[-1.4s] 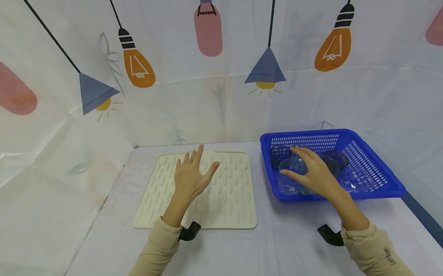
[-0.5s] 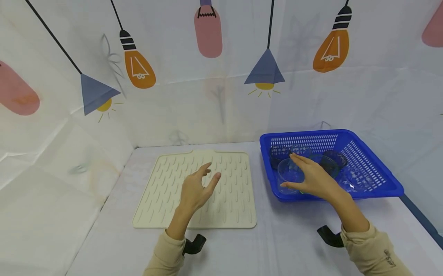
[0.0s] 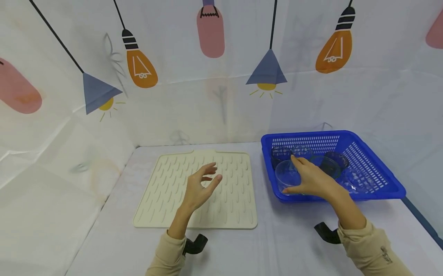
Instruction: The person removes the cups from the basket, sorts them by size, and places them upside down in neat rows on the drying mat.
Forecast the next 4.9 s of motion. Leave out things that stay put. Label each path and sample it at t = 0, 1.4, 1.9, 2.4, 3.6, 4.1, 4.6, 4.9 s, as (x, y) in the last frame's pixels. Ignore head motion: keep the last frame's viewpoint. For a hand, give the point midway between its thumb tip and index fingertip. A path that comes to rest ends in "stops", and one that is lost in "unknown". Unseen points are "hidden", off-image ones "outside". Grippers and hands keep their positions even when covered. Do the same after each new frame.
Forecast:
tall clear glass: (288, 178) (286, 158) (271, 161) (264, 163) (254, 172) (249, 172) (252, 173) (254, 174)
left hand: (219, 172) (240, 163) (249, 163) (255, 161) (259, 164) (254, 164) (255, 168) (257, 169)
right hand: (290, 175) (289, 150) (273, 154) (264, 157) (255, 164) (255, 167) (253, 172) (252, 173)

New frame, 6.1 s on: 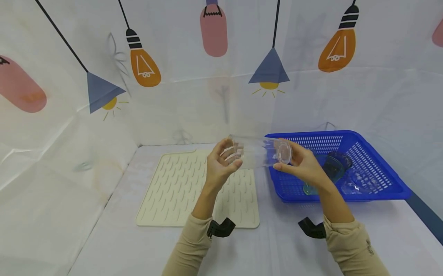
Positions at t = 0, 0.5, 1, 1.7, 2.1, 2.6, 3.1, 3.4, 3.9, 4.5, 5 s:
tall clear glass: (259, 152) (257, 152) (247, 155) (234, 152) (227, 153) (213, 143) (185, 148) (180, 156) (181, 160) (179, 160) (177, 159)
left hand: (238, 150) (237, 152) (222, 177) (160, 209) (144, 207) stops
right hand: (279, 153) (277, 149) (263, 146) (243, 142) (234, 142) (215, 133) (184, 140) (177, 147) (177, 152) (173, 148) (172, 147)

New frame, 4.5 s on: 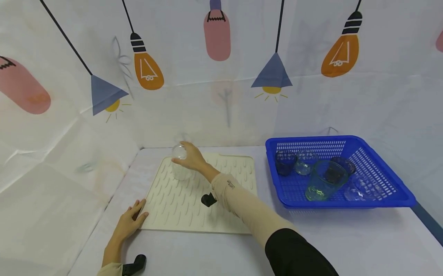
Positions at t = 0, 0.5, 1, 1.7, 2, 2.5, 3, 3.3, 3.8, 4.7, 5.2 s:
right hand: (175, 151) (174, 150) (180, 155) (221, 171) (241, 175) (281, 179) (321, 177) (338, 176) (342, 175) (336, 175) (333, 165)

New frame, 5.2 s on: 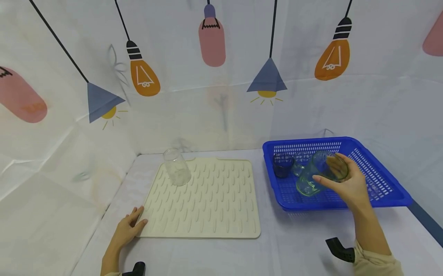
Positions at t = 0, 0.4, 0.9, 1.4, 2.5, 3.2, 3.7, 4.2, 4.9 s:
tall green glass: (319, 173) (315, 167) (301, 165) (286, 167) (260, 173) (248, 177) (248, 179) (246, 181) (245, 183)
left hand: (142, 217) (142, 216) (141, 216) (153, 203) (203, 179) (239, 171) (244, 173) (248, 179) (249, 179)
right hand: (329, 166) (324, 158) (308, 156) (290, 158) (261, 164) (250, 170) (249, 174) (247, 177) (240, 182)

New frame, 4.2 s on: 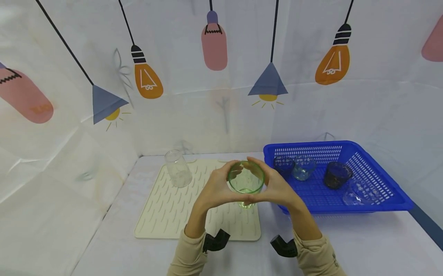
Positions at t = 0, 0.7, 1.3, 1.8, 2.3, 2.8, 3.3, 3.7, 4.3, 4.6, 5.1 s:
tall green glass: (246, 182) (245, 184) (245, 182) (249, 175) (253, 176) (257, 179) (260, 180) (254, 177) (242, 165) (236, 161) (227, 158)
left hand: (248, 181) (249, 180) (238, 176) (225, 170) (228, 172) (231, 182) (199, 206) (167, 213) (144, 221) stops
right hand: (247, 179) (240, 183) (262, 180) (274, 178) (267, 177) (274, 175) (273, 175) (262, 171) (247, 157) (241, 153) (231, 150)

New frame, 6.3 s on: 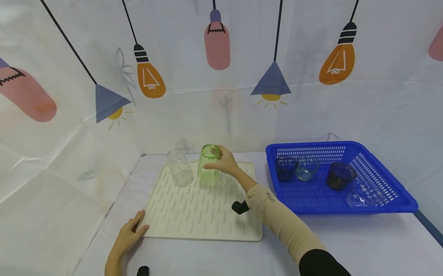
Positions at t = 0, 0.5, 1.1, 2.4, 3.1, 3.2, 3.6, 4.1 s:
tall green glass: (210, 165) (205, 171) stops
right hand: (207, 158) (202, 165) (202, 167) (245, 174) (270, 182) (273, 183) (287, 187) (309, 189)

